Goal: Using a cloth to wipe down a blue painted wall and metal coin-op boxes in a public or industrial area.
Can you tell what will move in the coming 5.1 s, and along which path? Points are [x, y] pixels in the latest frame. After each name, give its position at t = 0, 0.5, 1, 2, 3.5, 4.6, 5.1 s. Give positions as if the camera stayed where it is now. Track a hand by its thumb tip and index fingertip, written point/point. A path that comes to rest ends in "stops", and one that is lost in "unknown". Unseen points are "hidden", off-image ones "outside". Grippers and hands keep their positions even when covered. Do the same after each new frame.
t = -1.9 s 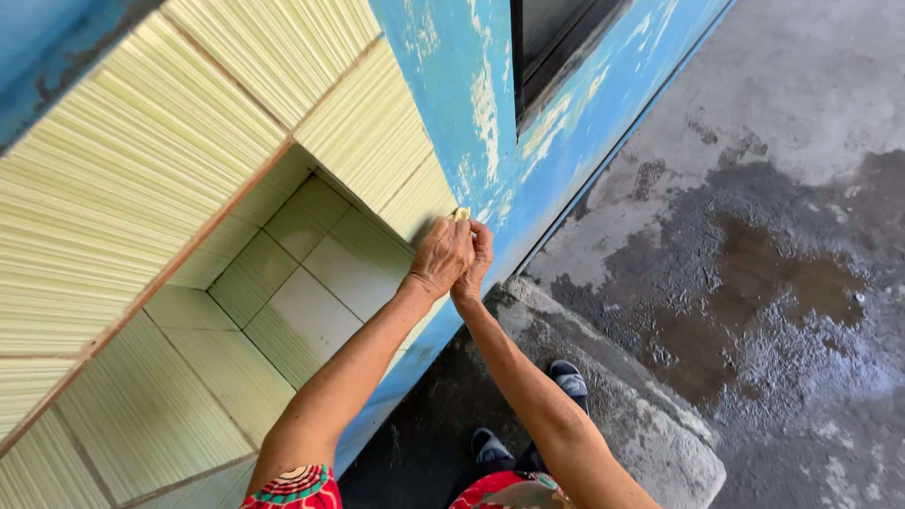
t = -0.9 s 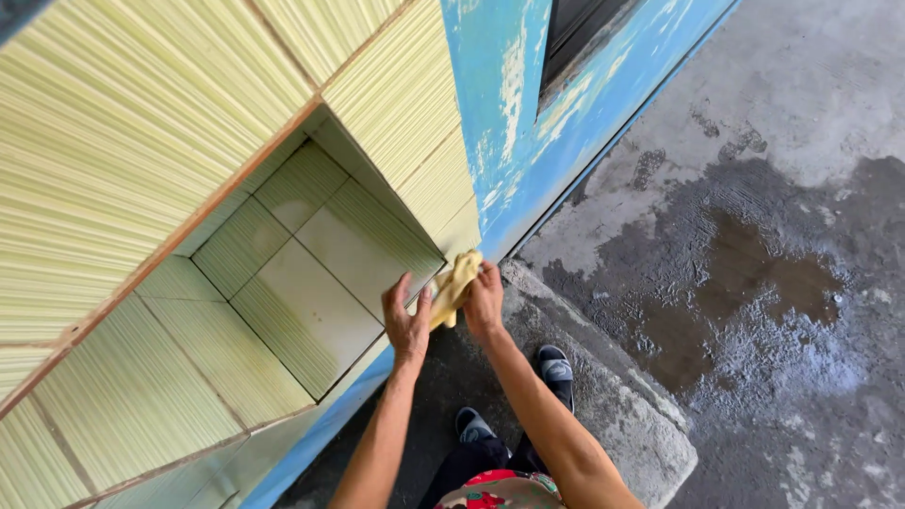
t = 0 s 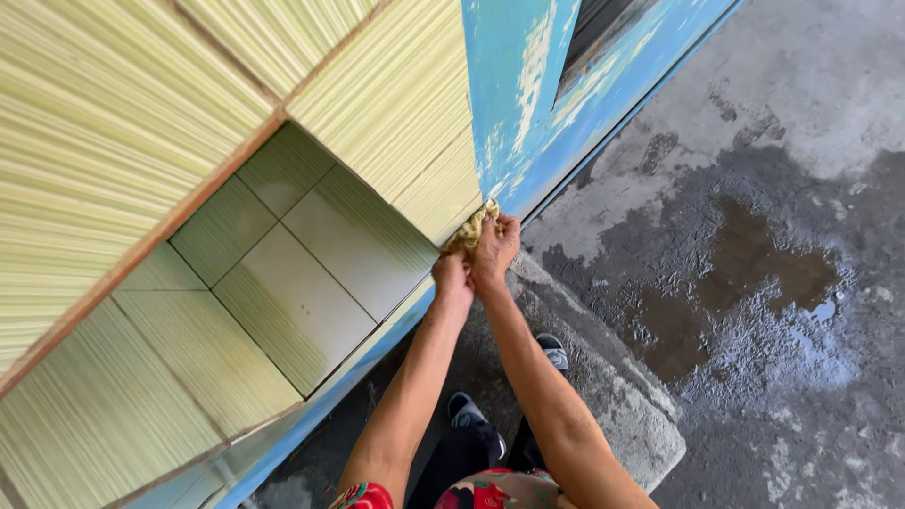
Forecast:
yellow cloth: [474, 228] [464, 236] [454, 254] [435, 286] [369, 385] [385, 359] [404, 364]
left hand: [457, 246]/[457, 240] [451, 253]/[452, 245] [439, 269]/[441, 262] [431, 302]/[432, 295] [397, 426]/[396, 430] [436, 364]/[428, 350] [411, 381]/[394, 377]
right hand: [484, 219]/[488, 222] [475, 224]/[480, 226] [466, 239]/[470, 241] [450, 264]/[459, 264] [338, 422]/[333, 398] [415, 372]/[394, 377] [379, 409]/[364, 414]

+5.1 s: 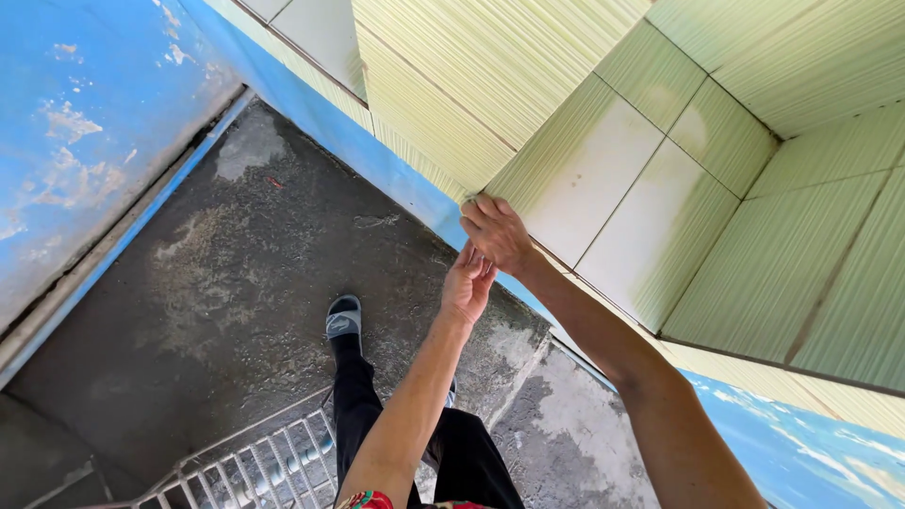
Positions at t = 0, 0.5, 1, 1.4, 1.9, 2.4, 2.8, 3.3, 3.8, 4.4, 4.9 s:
yellow cloth: [519, 262] [510, 280] [496, 229] [489, 217] [530, 239] [561, 231] [561, 153] outside hidden hidden hidden
left hand: [485, 260]/[478, 236] [501, 279]/[497, 265] [510, 248]/[484, 233] [502, 224]/[491, 216] [542, 247]/[531, 245] [562, 251]/[556, 236] [533, 188]/[543, 116] outside unknown
right hand: [473, 236]/[469, 220] [518, 273]/[513, 258] [519, 260]/[510, 235] [572, 276]/[564, 247] [581, 269]/[577, 246] [578, 278]/[573, 257] [598, 155]/[607, 136] outside unknown

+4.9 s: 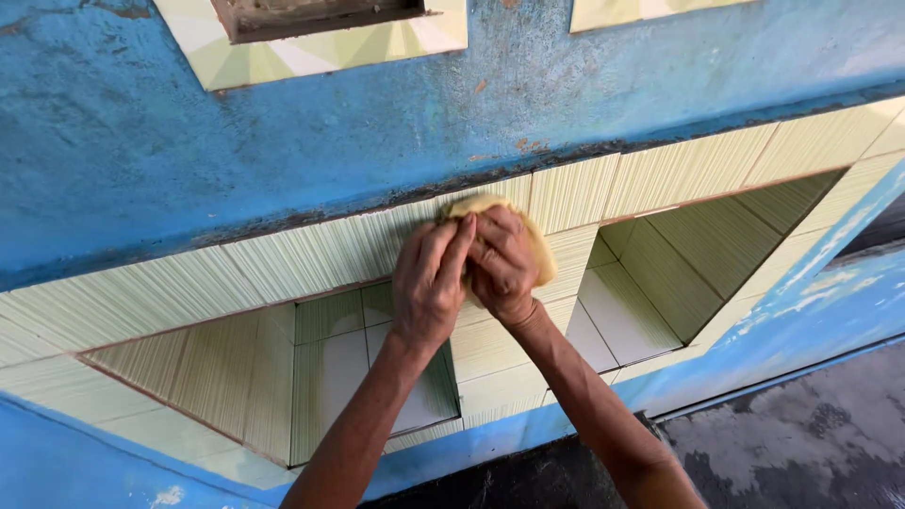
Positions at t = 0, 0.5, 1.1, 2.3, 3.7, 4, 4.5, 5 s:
yellow cloth: [502, 223] [526, 217] [570, 168] [555, 214] [531, 270] [549, 274] [580, 253] [551, 261]
left hand: [451, 253]/[468, 220] [495, 244]/[509, 214] [552, 214]/[568, 176] [552, 262]/[562, 227] [505, 296]/[526, 278] [530, 300]/[545, 279] [563, 283]/[578, 258] [526, 281]/[541, 266]
right hand: [456, 244]/[459, 230] [498, 241]/[500, 225] [542, 204]/[553, 183] [536, 249]/[549, 229] [495, 293]/[520, 275] [513, 297]/[545, 283] [531, 289]/[539, 275] [517, 280]/[551, 266]

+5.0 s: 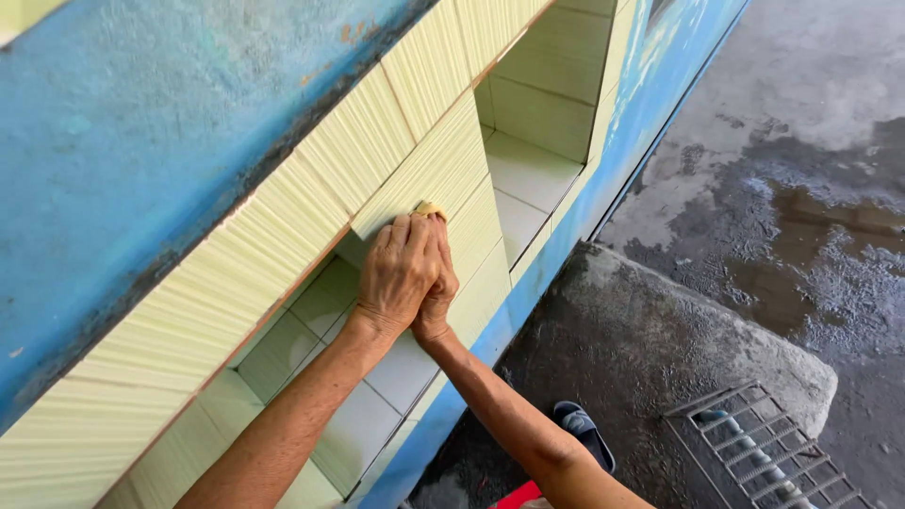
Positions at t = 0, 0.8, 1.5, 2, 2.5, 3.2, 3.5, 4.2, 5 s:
yellow cloth: [428, 212] [429, 193] [475, 145] [451, 242] [498, 218] [473, 268] [504, 262] [472, 357] [471, 341]
left hand: [416, 246]/[419, 224] [417, 232]/[421, 210] [470, 177]/[467, 162] [433, 266]/[440, 256] [493, 245]/[493, 236] [472, 292]/[472, 276] [502, 286]/[503, 275] [448, 383]/[444, 374] [467, 348]/[469, 339]
right hand: [407, 249]/[433, 216] [415, 235]/[431, 218] [445, 190]/[469, 160] [413, 284]/[448, 252] [478, 255]/[484, 250] [446, 309]/[457, 298] [485, 301]/[486, 297] [474, 343]/[474, 328] [482, 325]/[489, 325]

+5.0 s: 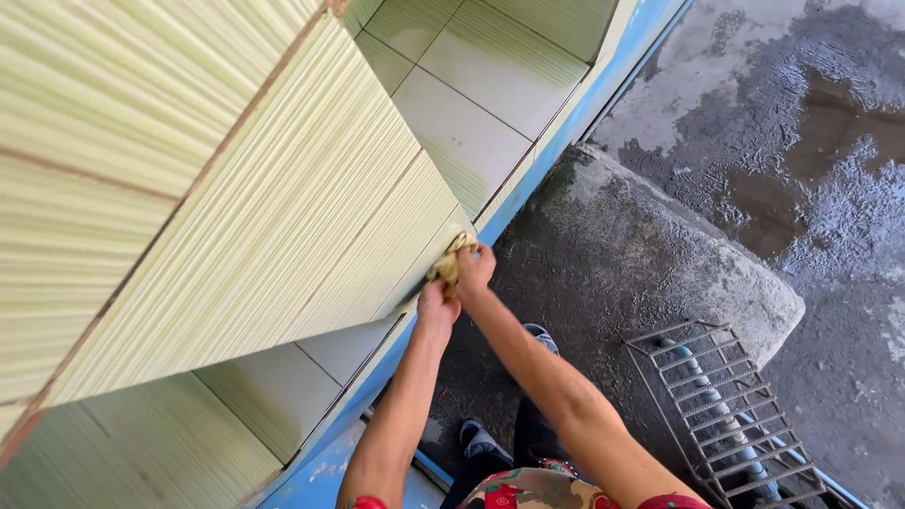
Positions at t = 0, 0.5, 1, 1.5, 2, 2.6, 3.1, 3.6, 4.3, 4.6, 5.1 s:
yellow cloth: [451, 263] [440, 276] [457, 246] [467, 229] [432, 241] [444, 292] [444, 262] [404, 261] outside outside outside
left hand: [447, 270]/[450, 259] [430, 293]/[439, 280] [444, 256]/[446, 247] [451, 247]/[455, 236] [433, 295]/[432, 271] [427, 310]/[430, 300] [428, 287]/[428, 273] [388, 287]/[390, 269] [84, 373]/[66, 284] [84, 398]/[75, 337] [97, 404]/[104, 371]
right hand: [463, 246]/[472, 244] [447, 261]/[457, 262] [467, 227]/[472, 223] [474, 210]/[478, 210] [434, 241]/[445, 231] [452, 267]/[465, 260] [450, 255]/[459, 244] [410, 251]/[420, 236] outside outside outside

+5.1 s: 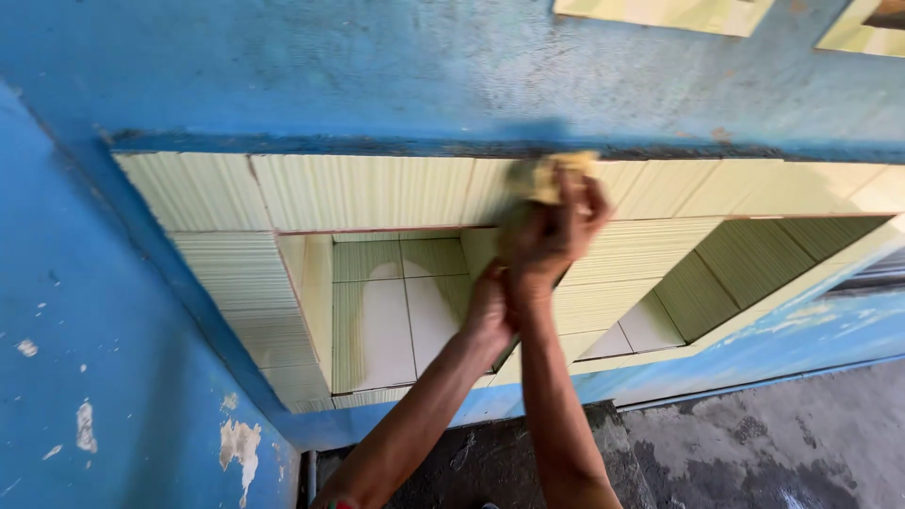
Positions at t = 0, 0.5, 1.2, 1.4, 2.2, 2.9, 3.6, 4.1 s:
yellow cloth: [554, 181] [413, 186] [149, 253] [143, 215] [190, 226] [235, 297] [215, 285] [222, 378]
left hand: [513, 260]/[524, 252] [404, 291]/[382, 264] [248, 305]/[149, 293] [249, 253]/[130, 248] [253, 256]/[194, 235] [289, 304]/[215, 310] [269, 297]/[221, 287] [237, 316]/[208, 315]
right hand: [541, 198]/[555, 170] [407, 221]/[402, 175] [200, 276]/[153, 238] [171, 266]/[122, 217] [247, 294]/[199, 259] [260, 341]/[243, 313] [252, 338]/[217, 314] [261, 386]/[231, 374]

